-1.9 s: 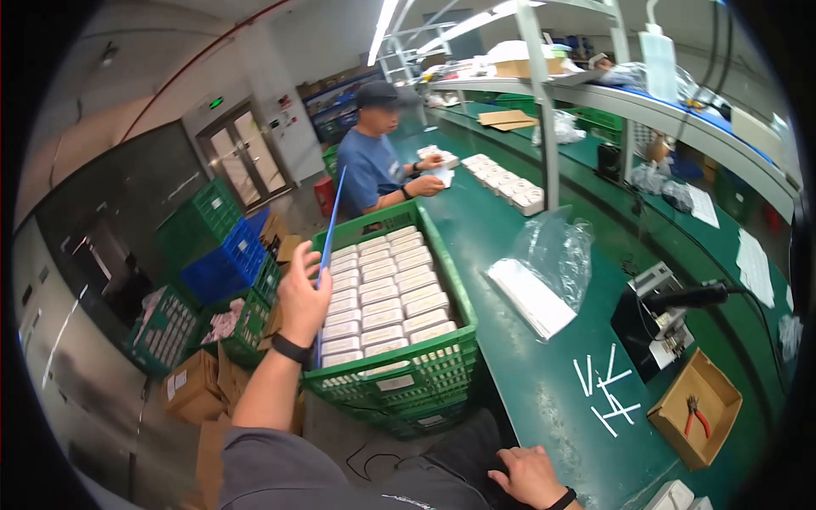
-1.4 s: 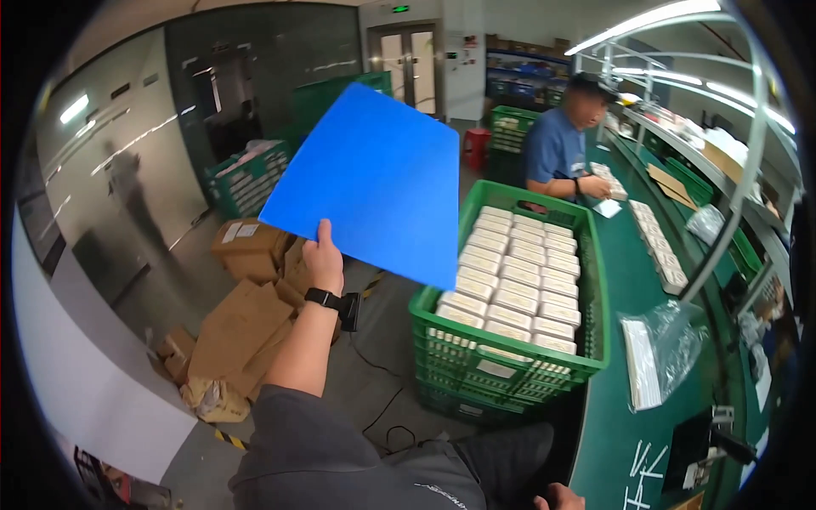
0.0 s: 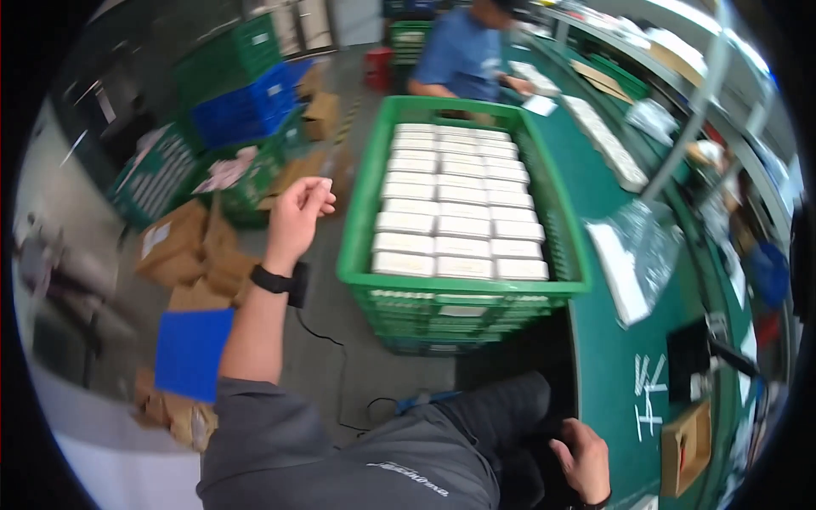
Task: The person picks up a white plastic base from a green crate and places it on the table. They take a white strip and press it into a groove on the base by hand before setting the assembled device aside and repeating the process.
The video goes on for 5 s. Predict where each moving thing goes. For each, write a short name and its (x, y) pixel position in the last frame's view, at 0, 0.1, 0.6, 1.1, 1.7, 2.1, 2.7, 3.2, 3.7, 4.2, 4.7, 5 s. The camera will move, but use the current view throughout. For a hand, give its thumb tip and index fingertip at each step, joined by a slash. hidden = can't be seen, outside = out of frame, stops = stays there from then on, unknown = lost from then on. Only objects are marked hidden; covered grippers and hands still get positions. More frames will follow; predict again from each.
white plastic base: (518, 250) (518, 250) (511, 253) (526, 219) (631, 419) (633, 434) (636, 433) (634, 435) (627, 439) (634, 447) stops
thin white strip: (639, 423) (639, 423) (639, 423) (639, 423) (638, 441) (668, 451) (654, 457) (645, 458) (654, 455) (651, 456) hidden hidden
left hand: (325, 185)/(330, 185) (408, 172)/(410, 171) (483, 254)/(500, 240) (494, 212)/(516, 196) (599, 411)/(626, 413) (630, 432)/(647, 423) (618, 434)/(645, 434) (615, 415)/(648, 423) (608, 435)/(641, 423) (629, 437)/(640, 442) (627, 444)/(631, 443) (625, 449)/(632, 446)
right hand: (554, 441)/(566, 424) (556, 450)/(572, 430) (562, 476)/(581, 462) (621, 438)/(630, 434) (638, 443)/(636, 443) (664, 457)/(664, 448) (647, 459)/(649, 455) (637, 462)/(633, 462) (648, 458)/(647, 455) (645, 458)/(643, 457) (639, 459)/(638, 457) (637, 459)/(638, 459)

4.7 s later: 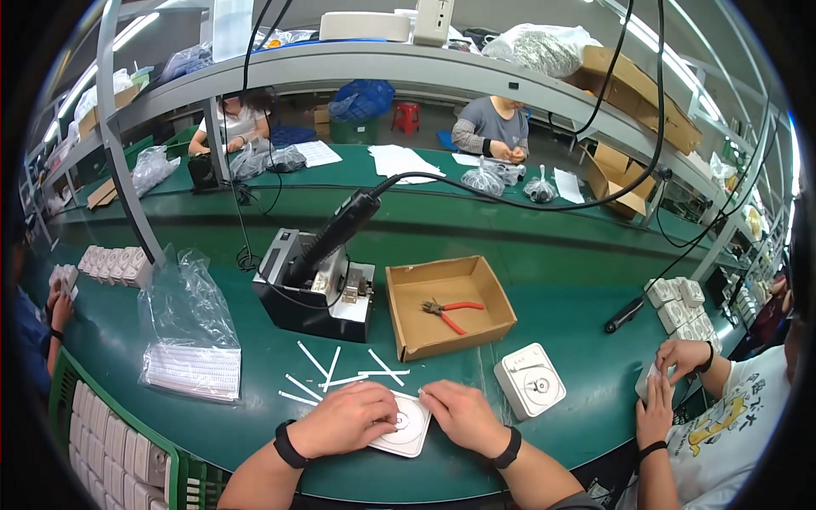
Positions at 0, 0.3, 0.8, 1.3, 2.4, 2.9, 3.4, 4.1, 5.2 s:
left hand: (392, 426)/(392, 421) (398, 428)/(397, 419) (392, 419)/(391, 407) (398, 414)/(399, 407) (394, 420)/(396, 412) (397, 422)/(397, 416) (402, 423)/(398, 417) (411, 419)/(405, 416) (413, 418)/(405, 418)
right hand: (423, 399)/(423, 395) (422, 403)/(425, 398) (427, 409)/(428, 409) (422, 415)/(426, 414) (421, 414)/(419, 413) (421, 425)/(422, 423) (423, 421)/(425, 421) (432, 422)/(434, 424) (424, 422)/(427, 424)

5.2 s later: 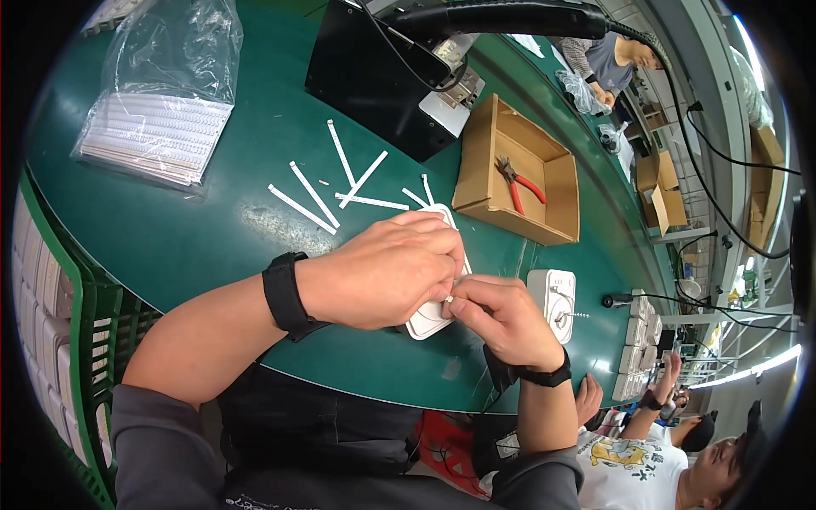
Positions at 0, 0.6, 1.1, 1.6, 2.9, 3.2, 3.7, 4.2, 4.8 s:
white plastic base: (433, 274) (435, 272) (424, 269) (424, 269) (424, 269) (424, 269) (424, 269) (424, 269) (436, 293)
thin white strip: (449, 301) (440, 297) (482, 291) stops
left hand: (445, 294)/(431, 289) (432, 292)/(427, 283) (414, 204)/(407, 197) (405, 192)/(392, 187) (521, 459)/(539, 441) (500, 419)/(501, 402) (461, 402)/(468, 393) (451, 408)/(463, 385) (288, 347)/(290, 322)
right hand: (454, 306)/(451, 308) (445, 305)/(445, 303) (497, 369)/(518, 343) (537, 481)/(523, 386) (516, 437)/(545, 437) (498, 409)/(506, 395) (455, 381)/(463, 387) (425, 387)/(447, 384) (405, 329)/(474, 283)

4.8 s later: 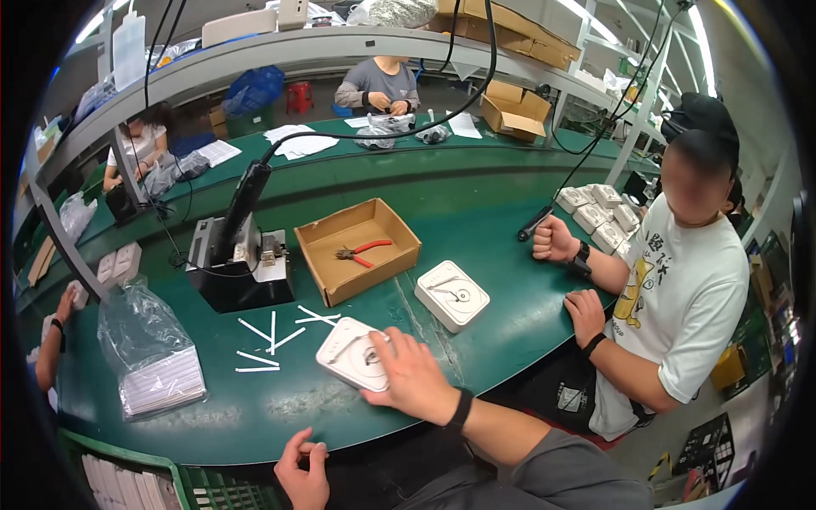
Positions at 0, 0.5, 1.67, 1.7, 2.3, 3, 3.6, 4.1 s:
white plastic base: (358, 356) (457, 282) stops
white plastic base: hidden hidden (161, 500) (163, 497) outside (327, 399) (343, 355) (352, 357)
thin white strip: (286, 340) (286, 340) (281, 330) (283, 330) (342, 319) (386, 321) (371, 319) (367, 326)
left hand: (315, 448)/(306, 433) (339, 456)/(329, 444) (155, 508)/(153, 504) outside/(165, 505) outside (302, 394)/(304, 380) (343, 366)/(341, 341) (358, 364)/(359, 351)
right hand: (368, 389)/(375, 332) (460, 310)/(473, 275) (296, 324)/(301, 320) (302, 324)/(307, 320) (358, 318)/(347, 318) (380, 313)/(373, 318) (375, 326)/(370, 328) (372, 334)/(368, 332)

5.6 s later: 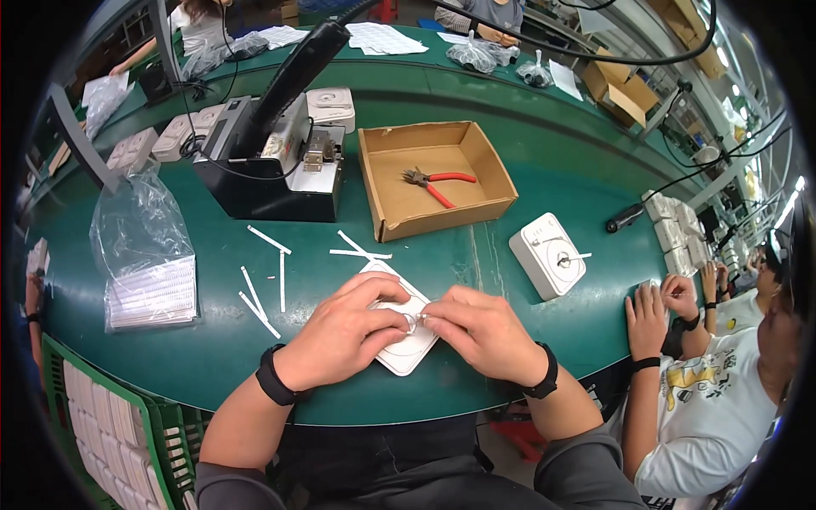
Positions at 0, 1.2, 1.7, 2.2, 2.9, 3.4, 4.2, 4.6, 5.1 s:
white plastic base: (398, 321) hidden (401, 320) (404, 325) (400, 325) (400, 326) (385, 314) (434, 325) (532, 242)
thin white strip: (421, 317) (413, 334) (404, 335) (402, 332) (401, 332) (391, 334) hidden hidden hidden
right hand: (434, 323)/(426, 314) (429, 330)/(427, 320) (431, 330)/(432, 323) (432, 329)/(430, 323) (431, 332)/(429, 328) (421, 337)/(416, 331) (391, 357)/(406, 300) (429, 369)/(450, 310) (520, 275)/(546, 242)

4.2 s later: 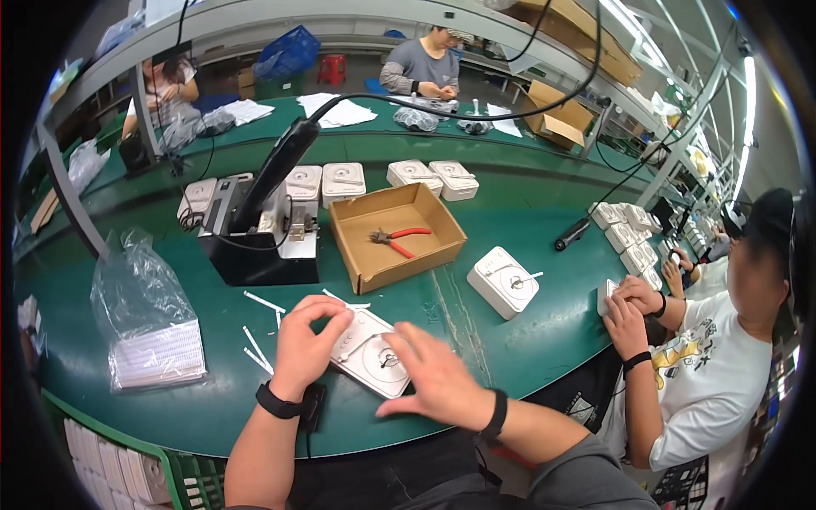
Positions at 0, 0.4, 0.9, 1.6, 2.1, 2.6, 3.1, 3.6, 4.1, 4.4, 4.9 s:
white plastic base: (371, 352) (413, 356) (487, 276) (497, 264) stops
white plastic base: hidden hidden hidden (147, 478) (147, 478) (147, 478) (146, 476) (134, 476) (166, 431) (326, 402) (377, 375)
thin white strip: (345, 305) (345, 305) (345, 305) (345, 305) (345, 305) (345, 305) (345, 305) (331, 305) (332, 298) (338, 304) (393, 308)
left hand: (351, 322)/(348, 320) (345, 321)/(340, 321) (347, 326)/(342, 326) (375, 341)/(367, 335) (281, 349)/(272, 338) (147, 379)/(133, 370) (152, 482)/(131, 470) (133, 488)/(116, 476) (162, 433)/(144, 390) (307, 397)/(294, 385) (355, 366)/(338, 351)
right hand: (382, 388)/(386, 338) (417, 396)/(424, 342) (482, 306)/(498, 273) (400, 337)/(402, 325) (398, 353)/(399, 336) (400, 349)/(401, 336) (403, 352)/(402, 334) (338, 299)/(341, 295) (338, 298)/(344, 297) (344, 302)/(349, 299) (388, 294)/(380, 297)

